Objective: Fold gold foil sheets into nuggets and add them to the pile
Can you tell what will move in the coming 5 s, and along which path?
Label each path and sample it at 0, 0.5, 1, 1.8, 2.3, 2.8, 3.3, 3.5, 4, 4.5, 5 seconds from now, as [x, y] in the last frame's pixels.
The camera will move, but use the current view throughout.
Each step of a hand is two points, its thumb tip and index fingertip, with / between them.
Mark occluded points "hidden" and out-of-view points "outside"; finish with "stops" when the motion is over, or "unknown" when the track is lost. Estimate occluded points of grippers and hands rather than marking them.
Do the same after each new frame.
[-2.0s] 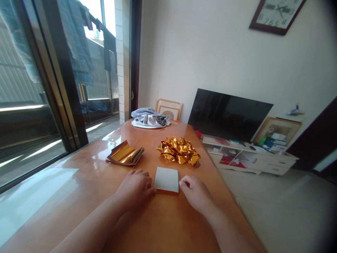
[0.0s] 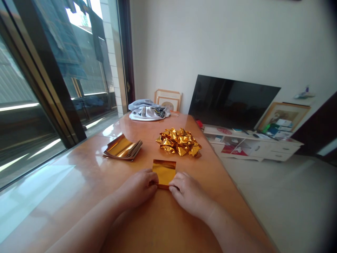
left hand: [153, 187]/[156, 189] [154, 179]/[155, 181] [153, 181]/[154, 183] [150, 182]/[154, 182] [149, 183]/[152, 183] [149, 182]/[155, 181] [155, 189]/[159, 192] [156, 191]/[160, 192] [159, 193]/[163, 191] [159, 193]/[164, 190] [157, 194]/[164, 190]
right hand: [172, 187]/[169, 191] [174, 182]/[173, 182] [175, 185]/[173, 185] [175, 187]/[174, 184] [176, 187]/[174, 183] [176, 187]/[174, 184] [175, 187]/[174, 183] [175, 187]/[174, 183] [176, 183]/[173, 176] [177, 186]/[171, 179] [177, 194]/[171, 191]

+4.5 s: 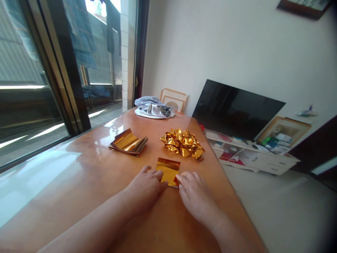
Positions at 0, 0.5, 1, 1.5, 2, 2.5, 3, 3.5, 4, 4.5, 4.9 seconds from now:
gold foil sheet with white backing: [168, 173] [168, 172] [168, 172] [168, 171] [168, 172] [169, 173] [168, 174] [169, 174] [168, 173] [169, 170] [158, 171]
left hand: [162, 191]/[167, 188] [160, 191]/[167, 188] [161, 192]/[171, 189] [162, 193]/[170, 188] [167, 194]/[172, 186] [168, 203]/[166, 184] [160, 202]/[154, 182] [170, 198]/[169, 184] [165, 194]/[168, 186] [159, 181]/[160, 171] [144, 166]/[154, 185]
right hand: [180, 186]/[174, 178] [180, 194]/[174, 190] [180, 193]/[174, 187] [168, 203]/[168, 183] [168, 208]/[171, 185] [167, 207]/[171, 186] [168, 209]/[171, 186] [168, 207]/[169, 187] [174, 190]/[174, 188] [179, 176]/[177, 181] [175, 180]/[171, 180]

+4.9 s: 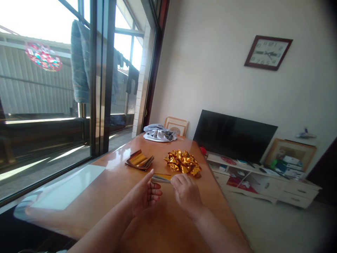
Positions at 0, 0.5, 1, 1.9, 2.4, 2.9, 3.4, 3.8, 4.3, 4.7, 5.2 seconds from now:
gold foil sheet with white backing: [163, 178] [155, 197] [161, 223] [163, 252] [160, 245] [159, 247] [165, 242] [168, 249] [170, 249] [177, 227] [173, 217]
left hand: [154, 172]/[160, 188] [151, 210]/[155, 206] [153, 249]/[156, 239] outside outside outside outside outside outside outside/[156, 235] [167, 225]/[167, 227]
right hand: [175, 184]/[172, 185] [175, 211]/[174, 199] [165, 248]/[164, 247] outside outside outside outside outside outside [178, 251]/[182, 252] [208, 224]/[199, 227]

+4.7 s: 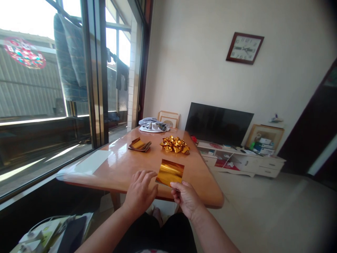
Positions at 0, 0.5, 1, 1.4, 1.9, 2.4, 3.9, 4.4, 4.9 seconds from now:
gold foil sheet with white backing: [170, 174] [168, 166] [172, 172] [174, 168] [169, 174] [169, 166] [170, 161] stops
left hand: [156, 184]/[157, 176] [164, 170]/[164, 172] [167, 167]/[168, 167] [167, 164]/[171, 163] [166, 164]/[170, 164] [170, 158]/[171, 154] [165, 166]/[169, 167] [164, 164]/[167, 166] [161, 164]/[162, 165]
right hand: [171, 183]/[174, 186] [188, 167]/[184, 173] [177, 170]/[176, 169] [175, 174]/[175, 174] [177, 169]/[177, 166] [175, 164]/[174, 160] [177, 156]/[177, 154] [174, 167]/[174, 169] [174, 166]/[174, 167]

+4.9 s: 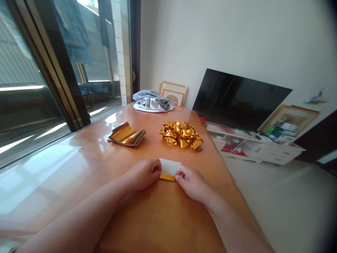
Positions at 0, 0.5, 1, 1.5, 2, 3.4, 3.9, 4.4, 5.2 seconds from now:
left hand: [157, 174]/[158, 175] [158, 173]/[159, 173] [156, 172]/[159, 173] [157, 174]/[159, 174] [155, 169]/[158, 170] [166, 186]/[169, 189] [166, 187]/[172, 187] [164, 191]/[170, 186] [164, 191]/[163, 184]
right hand: [178, 177]/[178, 179] [178, 177]/[178, 179] [178, 177]/[179, 180] [177, 177]/[178, 179] [178, 177]/[178, 178] [181, 177]/[178, 177] [184, 175]/[178, 172] [174, 194]/[173, 176] [173, 197]/[173, 177]

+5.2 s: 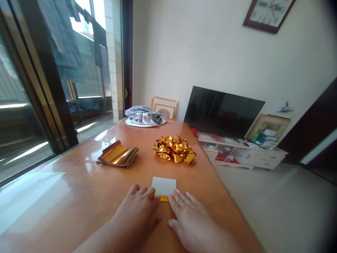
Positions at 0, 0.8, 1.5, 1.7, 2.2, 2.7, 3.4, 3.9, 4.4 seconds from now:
gold foil sheet with white backing: [164, 189] [163, 187] [164, 189] [164, 189] [162, 189] [165, 190] [168, 186] [170, 190] [172, 205]
left hand: [160, 217]/[159, 208] [171, 221]/[178, 207] [166, 221]/[167, 201] [165, 221]/[168, 202] [166, 220]/[168, 210] [165, 217]/[168, 213] [163, 210]/[166, 202] [159, 199]/[160, 203] [160, 208]/[161, 213]
right hand: [170, 222]/[170, 198] [173, 215]/[171, 199] [177, 220]/[175, 199] [178, 213]/[176, 204] [173, 186]/[170, 175] [171, 180]/[169, 176] [174, 186]/[176, 186] [174, 186]/[173, 196] [181, 192]/[175, 188]

